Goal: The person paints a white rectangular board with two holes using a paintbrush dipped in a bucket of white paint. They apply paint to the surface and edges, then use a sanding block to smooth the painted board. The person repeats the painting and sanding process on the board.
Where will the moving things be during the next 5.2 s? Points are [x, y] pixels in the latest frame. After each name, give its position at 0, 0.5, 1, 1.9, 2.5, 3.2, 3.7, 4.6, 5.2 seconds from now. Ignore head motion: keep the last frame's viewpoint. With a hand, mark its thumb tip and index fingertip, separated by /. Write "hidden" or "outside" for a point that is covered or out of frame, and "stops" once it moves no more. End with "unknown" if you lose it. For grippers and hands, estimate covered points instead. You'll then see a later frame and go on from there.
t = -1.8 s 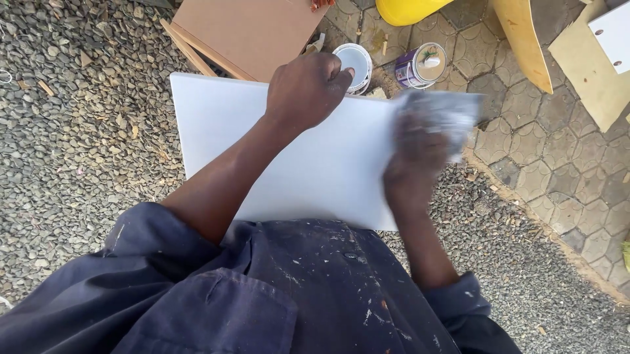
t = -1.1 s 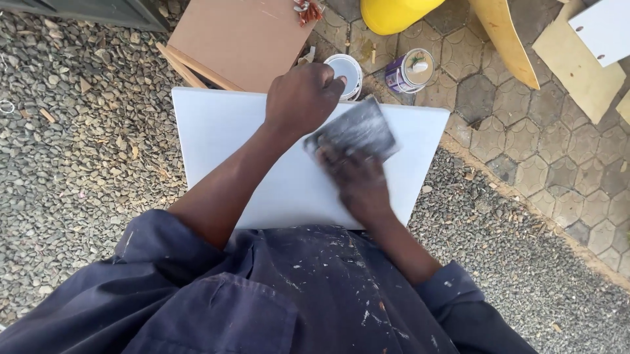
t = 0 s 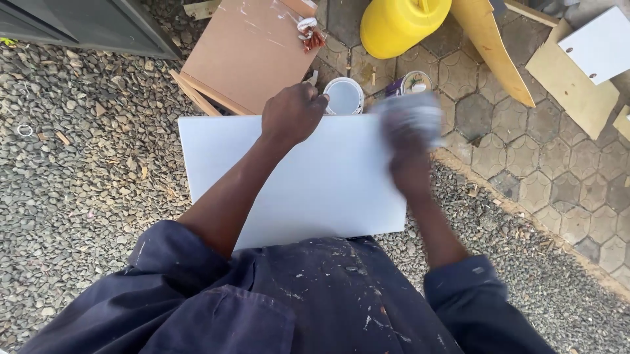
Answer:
white rectangular board with two holes: [300, 179] [302, 169] [326, 134] [319, 103] [267, 73] [262, 69] stops
dark gray sandpaper pad: [411, 121] [415, 142] [413, 93] [371, 69] [343, 53] outside stops
red-brown cloth paint dauber with white tip: [309, 33] [309, 33] [309, 33] [309, 33] [309, 33] [309, 33] [312, 30] [334, 57] [339, 64]
left hand: [319, 98]/[315, 113] [316, 84]/[311, 99] [343, 49]/[338, 57] [263, 64]/[254, 86] [290, 70]/[290, 76] [337, 49]/[339, 56] [276, 76]/[276, 79] [300, 72]/[296, 56] [292, 50]/[278, 38]
right hand: [402, 154]/[392, 137] [435, 120]/[440, 121] [421, 85]/[425, 83] [380, 70]/[385, 80] [359, 55]/[359, 56] [369, 27]/[367, 32] [315, 27]/[316, 26] [332, 51]/[327, 50] [337, 56]/[331, 55]

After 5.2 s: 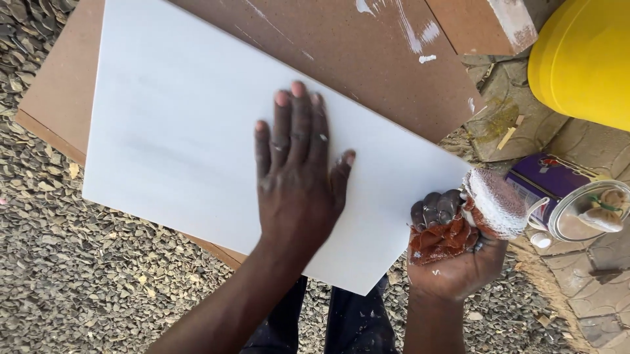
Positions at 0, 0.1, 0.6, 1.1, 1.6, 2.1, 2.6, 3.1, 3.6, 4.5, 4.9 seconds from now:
dark gray sandpaper pad: outside outside outside outside outside [470, 186] [413, 163] [396, 154] [372, 160] [436, 159] [384, 172]
red-brown cloth paint dauber with white tip: [472, 216] [470, 213] [483, 214] outside [483, 179] [233, 76] [252, 72] [259, 67] [266, 69] [262, 70] [264, 66]
left hand: [353, 157]/[324, 101] [367, 188]/[364, 136] [480, 232]/[473, 223] outside [603, 233]/[582, 232] [277, 107]/[275, 115] [270, 96]/[271, 113] [271, 93]/[266, 112] [273, 90]/[267, 119] [271, 93]/[266, 119] [274, 88]/[269, 114]
right hand: [482, 214]/[466, 195] [480, 213]/[464, 192] [504, 227]/[497, 202] outside outside [436, 208]/[443, 164] [389, 195]/[371, 145] [379, 192]/[368, 139] [360, 196]/[349, 152] [399, 188]/[394, 139] [364, 195]/[337, 153]

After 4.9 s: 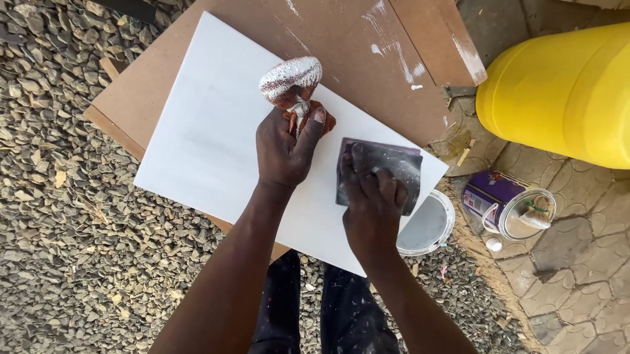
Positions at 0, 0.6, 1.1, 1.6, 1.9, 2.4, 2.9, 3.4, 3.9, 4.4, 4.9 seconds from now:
dark gray sandpaper pad: [379, 175] [411, 165] [379, 166] [399, 183] [375, 182] [386, 182] [396, 182] [369, 184] [499, 156] outside outside
red-brown cloth paint dauber with white tip: [295, 93] [295, 97] [292, 101] [297, 99] [302, 99] [302, 100] [304, 100] [292, 95] [396, 169] [523, 205] [477, 217]
left hand: [322, 108]/[310, 126] [321, 112]/[310, 127] [321, 117]/[311, 128] [328, 112]/[316, 127] [331, 113]/[318, 128] [329, 112]/[317, 133] [333, 112]/[318, 132] [319, 109]/[325, 124] [423, 182]/[417, 188] [547, 231]/[520, 216] [381, 208]/[393, 210]
right hand: [361, 195]/[343, 161] [381, 192]/[374, 150] [366, 187]/[348, 163] [407, 157]/[422, 156] [383, 151]/[398, 155] [386, 148]/[397, 154] [397, 144]/[408, 152] [366, 194]/[356, 169] [550, 158]/[556, 154] outside/[587, 199] [458, 217]/[455, 217]

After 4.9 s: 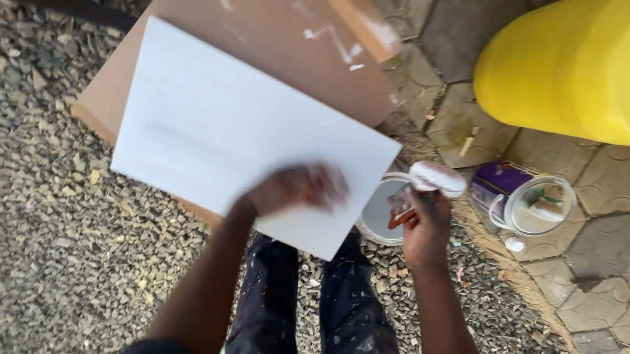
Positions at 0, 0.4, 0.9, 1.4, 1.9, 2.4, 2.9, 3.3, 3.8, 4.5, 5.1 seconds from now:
white rectangular board with two holes: [246, 140] [246, 140] [236, 134] [246, 132] [255, 149] [251, 170] [246, 127] [248, 143] stops
red-brown cloth paint dauber with white tip: [429, 189] [334, 194] [362, 162] [312, 98] [411, 207] [455, 243] [395, 229] [392, 204] [386, 192] [371, 210] [400, 227]
left hand: [315, 176]/[330, 179] [71, 102]/[76, 110] [63, 151]/[69, 153] [87, 112]/[82, 100] [73, 58]/[92, 82] [30, 181]/[51, 148] [284, 193]/[287, 199] [364, 262]/[359, 244] [363, 257]/[353, 232] [363, 243]/[359, 207] [364, 250]/[347, 229]
right hand: [408, 188]/[409, 190] [327, 198]/[330, 187] [349, 163]/[355, 158] [314, 114]/[318, 94] [412, 201]/[404, 197] [462, 255]/[440, 241] [395, 237]/[393, 222] [383, 203]/[392, 198] [383, 191]/[387, 184] [379, 205]/[375, 204] [407, 226]/[400, 216]

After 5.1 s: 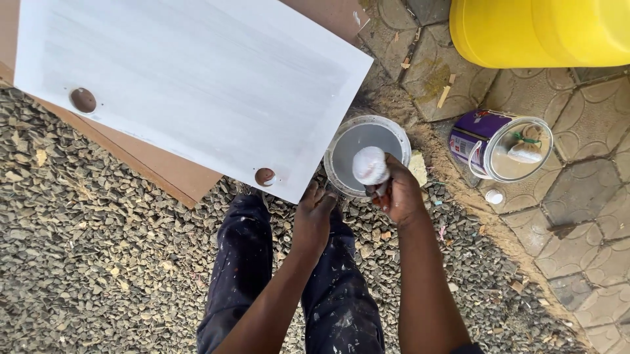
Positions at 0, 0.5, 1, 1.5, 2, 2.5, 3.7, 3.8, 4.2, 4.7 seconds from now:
white rectangular board with two holes: [187, 79] [182, 75] [137, 71] [151, 76] [160, 72] stops
red-brown cloth paint dauber with white tip: [371, 170] [362, 157] [339, 195] [304, 157] [312, 137] [248, 211] [310, 119] [307, 118] [276, 164] [227, 219]
left hand: [333, 195]/[316, 179] [316, 175]/[301, 172] [235, 192]/[260, 191] [256, 103]/[226, 130] [258, 103]/[222, 128] [255, 104]/[222, 130] [259, 100]/[218, 128] [259, 100]/[218, 128] [260, 101]/[221, 129] [257, 103]/[219, 133]
right hand: [378, 167]/[370, 159] [369, 150]/[363, 148] [342, 193]/[335, 177] [307, 162]/[312, 159] [318, 140]/[312, 143] [259, 204]/[257, 207] [316, 113]/[312, 97] [313, 107]/[309, 95] [280, 147]/[270, 140] [230, 206]/[220, 203]

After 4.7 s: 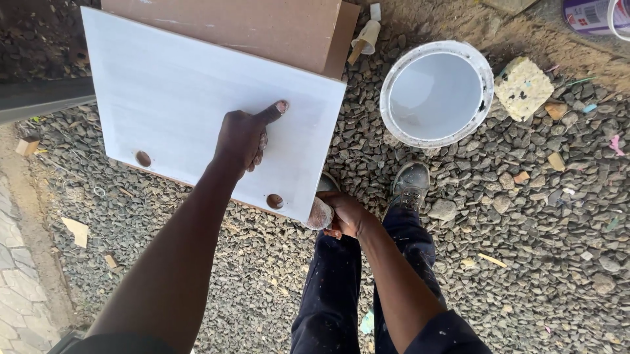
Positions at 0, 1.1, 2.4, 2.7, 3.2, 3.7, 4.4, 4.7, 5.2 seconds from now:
white rectangular board with two holes: [211, 116] [194, 97] [195, 110] [200, 107] [201, 110] [205, 111] [205, 110] [210, 107] [213, 105]
red-brown cloth paint dauber with white tip: [319, 214] [381, 42] [306, 235] [372, 92] [318, 205] [326, 221] [382, 13] [355, 71] [366, 99]
left hand: [285, 101]/[266, 143] [281, 93]/[253, 139] [276, 97]/[262, 137] [274, 90]/[264, 136] [261, 76]/[266, 134] [261, 76]/[267, 134] [265, 80]/[257, 137] [266, 80]/[259, 139] [268, 77]/[267, 136]
right hand: [317, 203]/[308, 203] [391, 26]/[371, 19] [315, 232]/[312, 226] [374, 100]/[379, 93] [324, 206]/[324, 207] [332, 215]/[332, 218] outside/[377, 6] [356, 56]/[351, 51] [379, 92]/[368, 83]

